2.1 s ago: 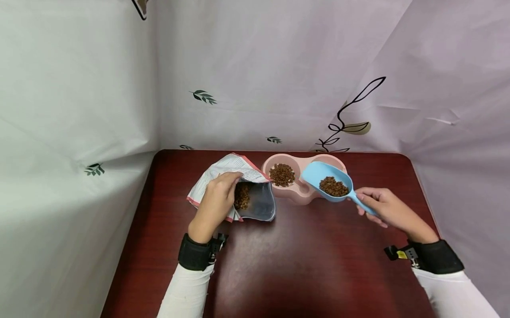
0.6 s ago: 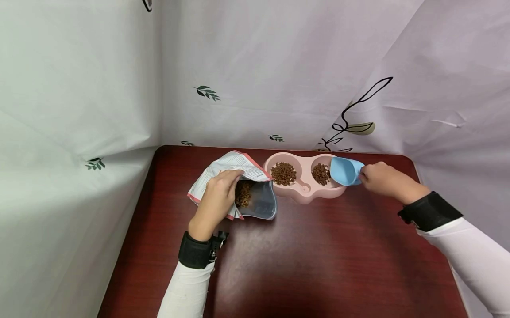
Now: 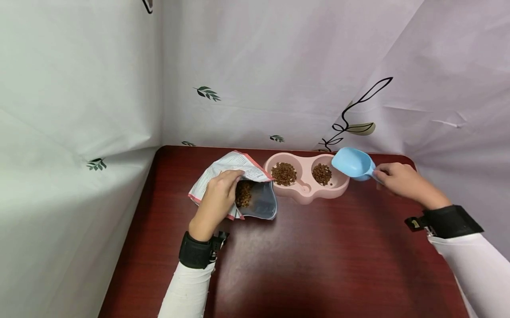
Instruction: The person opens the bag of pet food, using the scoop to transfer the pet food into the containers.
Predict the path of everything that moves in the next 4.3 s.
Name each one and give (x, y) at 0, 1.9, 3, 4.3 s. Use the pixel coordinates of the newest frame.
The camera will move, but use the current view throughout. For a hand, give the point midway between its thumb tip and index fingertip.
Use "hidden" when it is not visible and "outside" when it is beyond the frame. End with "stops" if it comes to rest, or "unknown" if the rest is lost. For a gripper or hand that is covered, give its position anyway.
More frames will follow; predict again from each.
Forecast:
light blue plastic scoop: (359, 166) (367, 184) stops
right hand: (377, 178) (369, 198) (399, 204) (272, 206)

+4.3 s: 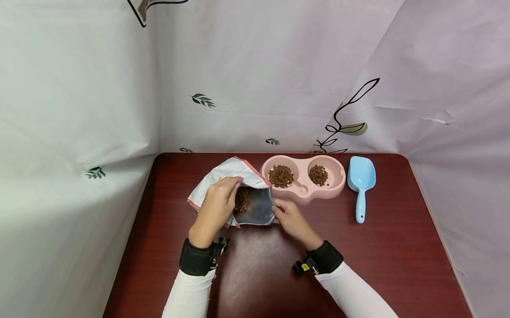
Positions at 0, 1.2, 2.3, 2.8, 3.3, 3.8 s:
red and white pet food bag: (233, 193) (243, 210) (257, 225) (272, 223) stops
left hand: (242, 182) (223, 220) (223, 214) (243, 205) (244, 204) (240, 200)
right hand: (269, 207) (279, 193) (301, 211) (316, 211) (317, 208) (323, 205)

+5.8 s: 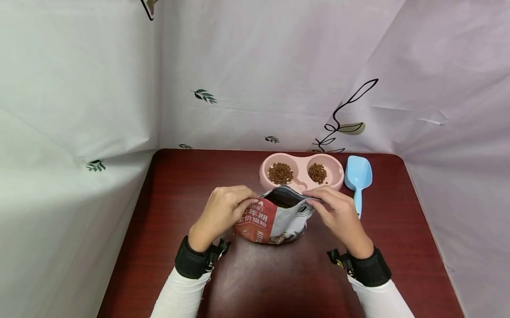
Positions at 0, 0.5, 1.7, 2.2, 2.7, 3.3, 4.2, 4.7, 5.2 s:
right hand: (309, 200) (313, 199) (303, 199) (305, 201) (305, 201) (300, 202) (296, 204) (289, 203) unknown

